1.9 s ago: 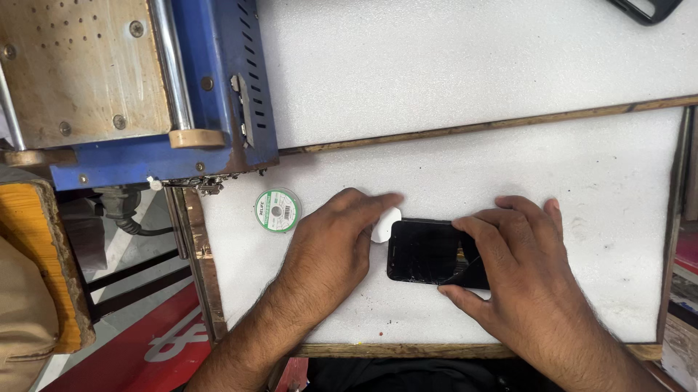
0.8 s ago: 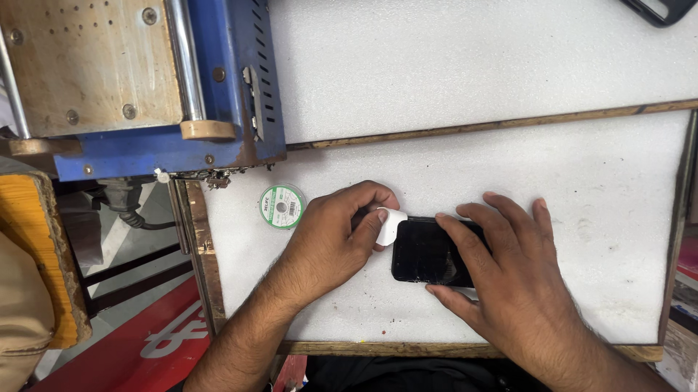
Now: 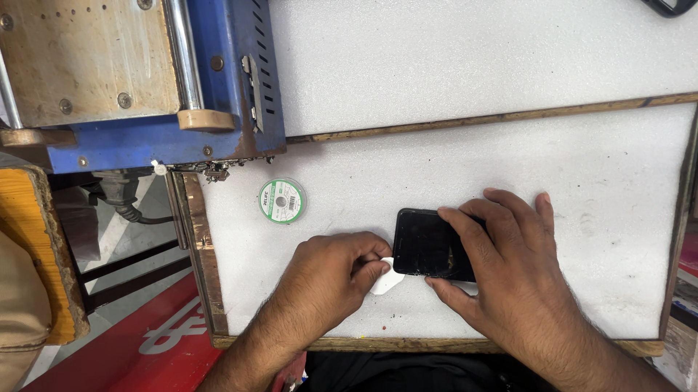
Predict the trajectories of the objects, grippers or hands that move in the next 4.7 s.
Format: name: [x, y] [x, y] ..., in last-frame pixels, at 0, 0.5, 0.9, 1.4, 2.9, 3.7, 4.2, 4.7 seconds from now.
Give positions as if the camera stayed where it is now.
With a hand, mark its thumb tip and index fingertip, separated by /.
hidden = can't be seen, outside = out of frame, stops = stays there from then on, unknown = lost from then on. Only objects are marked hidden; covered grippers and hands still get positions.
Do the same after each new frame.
white plastic pry card: [386, 275] [390, 209] [391, 208] [393, 205] [386, 205] stops
small green wire spool: [281, 201] [281, 201] [281, 201] [281, 201] [354, 300] [359, 347] [327, 300] [332, 265]
left hand: [388, 268]/[385, 261] [383, 207]/[382, 186] [386, 207]/[386, 185] [390, 206]/[391, 177] [351, 314]/[359, 284] [357, 366]/[368, 333] [331, 303]/[343, 280] [347, 288]/[365, 257]
right hand: [435, 287]/[450, 211] [437, 288]/[450, 214] [435, 289]/[450, 213] [432, 288]/[448, 213] [523, 295]/[508, 321] [503, 315]/[481, 326] outside [523, 257]/[537, 206]

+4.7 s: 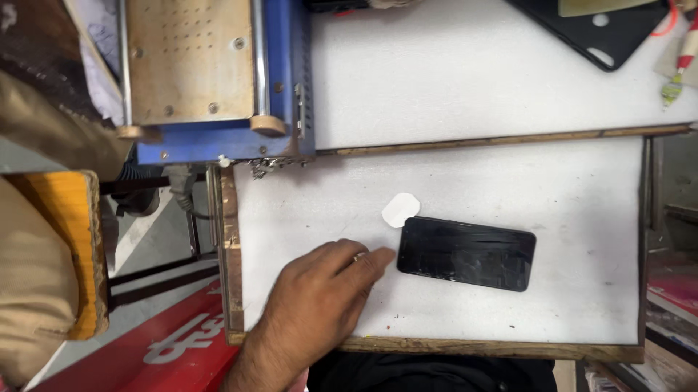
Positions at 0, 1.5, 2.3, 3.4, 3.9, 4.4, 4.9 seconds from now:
small green wire spool: [359, 258] [389, 296] [361, 250] hidden hidden hidden hidden
left hand: [371, 278]/[388, 250] [390, 307]/[402, 280] [380, 250]/[399, 224] [414, 291]/[404, 231] [412, 293]/[408, 232] [412, 291]/[402, 228] [414, 290]/[399, 231]
right hand: [522, 261]/[532, 218] [542, 270]/[513, 287] [446, 219]/[480, 219] [460, 226]/[496, 236] [483, 210]/[491, 224] [445, 224]/[471, 229] [449, 223]/[475, 233]

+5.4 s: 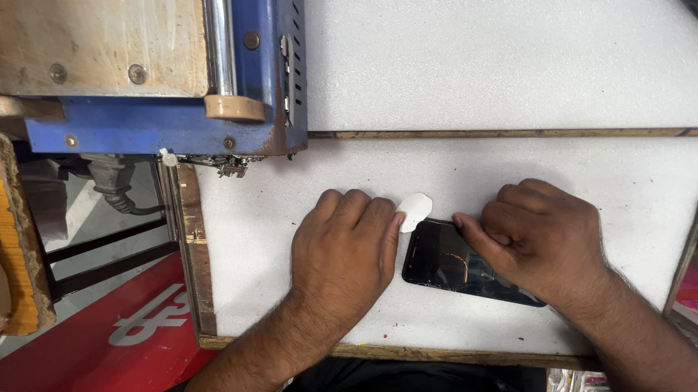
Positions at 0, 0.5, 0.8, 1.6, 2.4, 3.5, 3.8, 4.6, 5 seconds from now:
white plastic pry card: [412, 212] [395, 199] stops
left hand: [400, 221]/[389, 205] [385, 246]/[402, 227] [380, 234]/[401, 218] [396, 253]/[407, 220] [416, 295]/[394, 237] [414, 295]/[390, 247] [414, 295]/[386, 252] [413, 294]/[389, 248] [414, 293]/[390, 246]
right hand: [460, 219]/[490, 234] [455, 219]/[487, 232] [457, 218]/[496, 233] [462, 221]/[493, 234] [468, 222]/[501, 239] [477, 214]/[514, 240] [476, 218]/[518, 240] [484, 214]/[524, 243] [486, 212]/[525, 243]

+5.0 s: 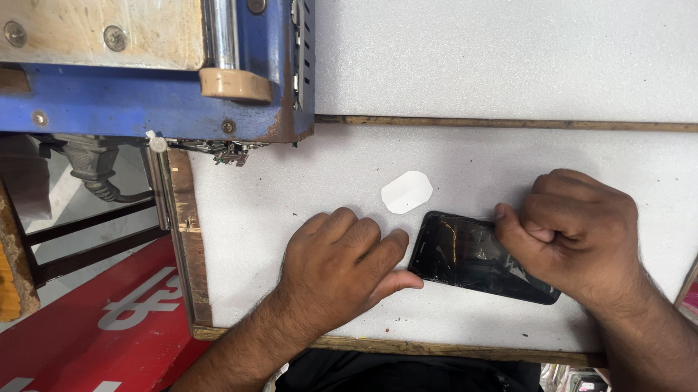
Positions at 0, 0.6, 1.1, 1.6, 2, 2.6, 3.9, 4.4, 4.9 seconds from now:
right hand: [499, 208]/[540, 242] [498, 210]/[538, 245] [494, 211]/[529, 241] [495, 208]/[522, 236] [489, 213]/[526, 241] [493, 215]/[534, 246] [509, 219]/[541, 251] [512, 220]/[546, 253] [519, 220]/[558, 253]

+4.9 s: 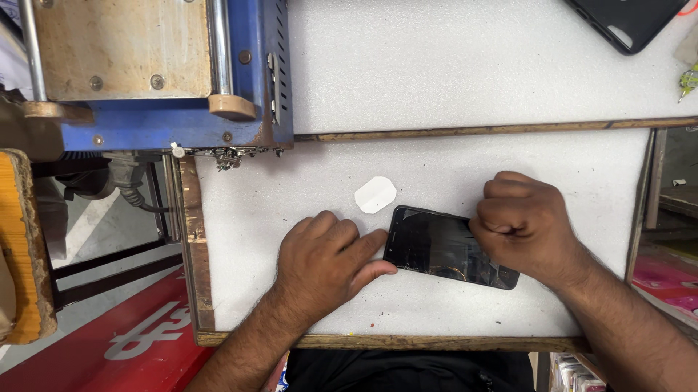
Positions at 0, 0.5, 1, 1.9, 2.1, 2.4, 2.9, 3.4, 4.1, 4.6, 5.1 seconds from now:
small green wire spool: hidden hidden hidden hidden hidden hidden hidden [307, 250] [273, 257] [262, 255] [261, 254]
left hand: [393, 277]/[377, 240] [392, 276]/[369, 244] [385, 272]/[370, 235] [390, 269]/[368, 251] [390, 271]/[371, 233] [391, 269]/[368, 254] [390, 268]/[367, 254] [334, 262]/[330, 234] [288, 291]/[292, 237] [286, 278]/[281, 248] [293, 270]/[283, 245]
right hand: [477, 213]/[510, 236] [517, 186]/[514, 226] [460, 198]/[458, 195] [453, 209]/[491, 229] [462, 214]/[496, 236] [458, 211]/[494, 230] [458, 213]/[495, 232] [492, 210]/[508, 207] [472, 193]/[476, 192] [493, 194]/[520, 205] [553, 180]/[540, 214]

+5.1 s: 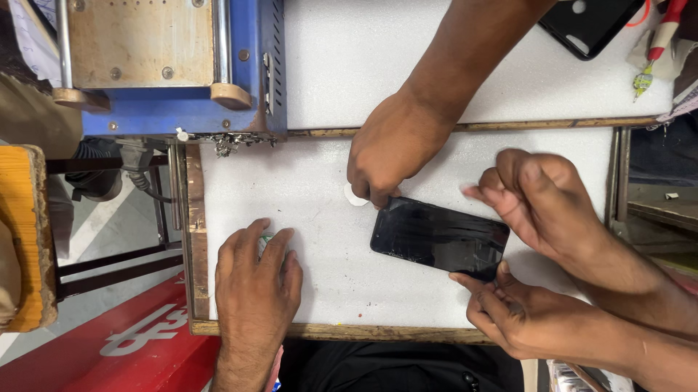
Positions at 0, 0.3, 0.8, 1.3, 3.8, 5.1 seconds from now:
small green wire spool: [264, 242] [258, 243] [278, 248] [286, 248] hidden [332, 239]
left hand: [293, 259]/[285, 235] [281, 267]/[275, 235] [301, 270]/[294, 240] [317, 265]/[308, 232] [317, 287]/[309, 269] [354, 251]/[349, 234]
right hand: [536, 169]/[526, 204] [434, 204]/[458, 188] [459, 190]/[487, 198] [461, 176]/[452, 190] [472, 217]/[498, 216] [505, 280]/[497, 275]

